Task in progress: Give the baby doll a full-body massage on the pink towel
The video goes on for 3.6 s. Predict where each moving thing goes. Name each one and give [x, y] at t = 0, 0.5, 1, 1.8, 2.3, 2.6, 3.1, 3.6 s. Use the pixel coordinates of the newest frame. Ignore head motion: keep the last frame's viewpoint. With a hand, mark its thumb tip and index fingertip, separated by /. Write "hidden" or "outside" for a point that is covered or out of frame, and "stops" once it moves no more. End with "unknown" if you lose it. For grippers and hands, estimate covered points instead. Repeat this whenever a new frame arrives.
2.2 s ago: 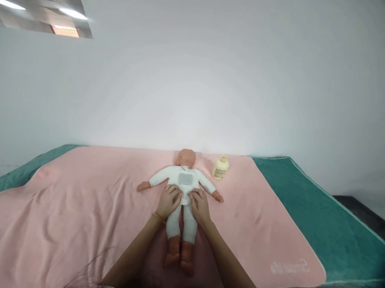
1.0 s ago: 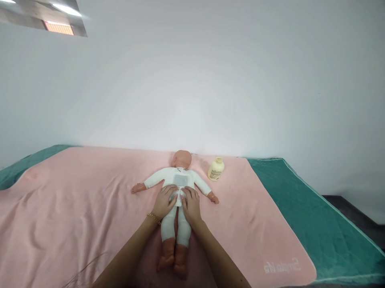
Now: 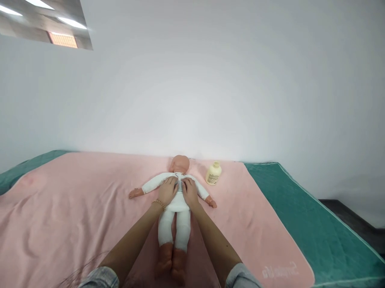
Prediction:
left hand: [177, 183]/[179, 180] [178, 183]/[179, 179] [179, 182]/[179, 178] [174, 203]/[176, 206] [174, 201]/[177, 201] [174, 199]/[177, 200] [174, 198]/[177, 197] [176, 192]/[176, 194]
right hand: [183, 182]/[180, 180] [182, 182]/[179, 179] [182, 182]/[178, 178] [183, 204]/[178, 208] [183, 200]/[178, 203] [183, 199]/[179, 201] [183, 197]/[178, 198] [182, 193]/[178, 195]

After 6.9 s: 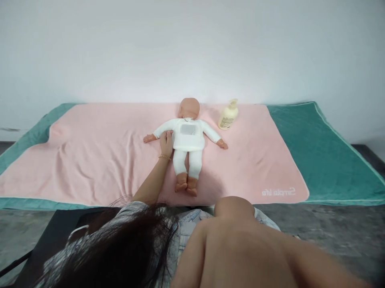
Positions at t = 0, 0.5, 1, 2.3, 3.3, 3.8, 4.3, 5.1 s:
left hand: [170, 131]/[173, 133] [170, 131]/[173, 133] [180, 140]/[182, 141] [183, 138]/[187, 139] [184, 125]/[187, 126] [188, 127]/[190, 125] [189, 128]/[189, 124] [180, 133]/[185, 137]

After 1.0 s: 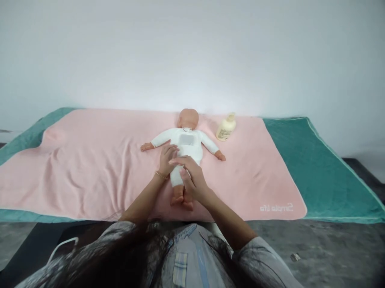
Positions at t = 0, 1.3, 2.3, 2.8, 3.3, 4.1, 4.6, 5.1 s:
left hand: [177, 150]/[179, 151] [181, 148]/[184, 149] [182, 135]/[185, 136] [186, 137]/[188, 135] [186, 138]/[187, 134] [178, 143]/[182, 146] [178, 149]/[183, 154] [178, 149]/[183, 154]
right hand: [182, 168]/[171, 162] [194, 145]/[189, 150] [195, 135]/[191, 138] [191, 136]/[188, 136] [190, 136]/[189, 133] [199, 143]/[192, 143] [195, 155]/[190, 158] [198, 151]/[192, 157]

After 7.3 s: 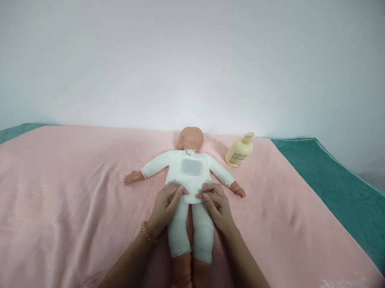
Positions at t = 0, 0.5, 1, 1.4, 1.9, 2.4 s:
left hand: [182, 188]/[188, 195] [183, 185]/[188, 191] [183, 184]/[189, 187] [183, 184]/[189, 182] [184, 160]/[188, 163] [188, 161]/[191, 161]
right hand: [205, 195]/[196, 196] [205, 191]/[195, 192] [204, 192]/[195, 188] [203, 191]/[196, 182] [203, 155]/[195, 162] [198, 160]/[192, 161]

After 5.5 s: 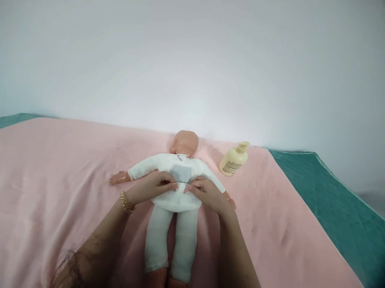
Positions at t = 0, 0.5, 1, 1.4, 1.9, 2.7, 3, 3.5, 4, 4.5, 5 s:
right hand: [191, 186]/[183, 192] [190, 178]/[187, 188] [193, 170]/[189, 172] [185, 168]/[182, 169] [183, 169]/[181, 164] [183, 170]/[183, 161] [187, 170]/[189, 157] [182, 202]/[187, 214] [183, 192]/[184, 200] [185, 186]/[179, 194] [187, 181]/[180, 187]

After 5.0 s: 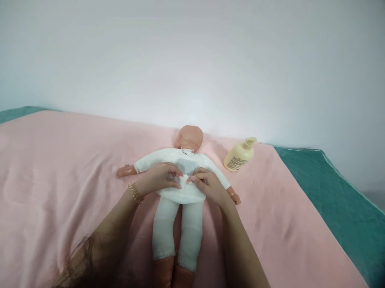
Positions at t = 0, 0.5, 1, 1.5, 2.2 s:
left hand: [182, 186]/[181, 178] [183, 175]/[181, 174] [184, 167]/[184, 162] [183, 164]/[183, 158] [184, 165]/[184, 156]
right hand: [192, 176]/[186, 182] [193, 171]/[188, 176] [189, 165]/[187, 163] [188, 165]/[187, 159] [188, 165]/[188, 156]

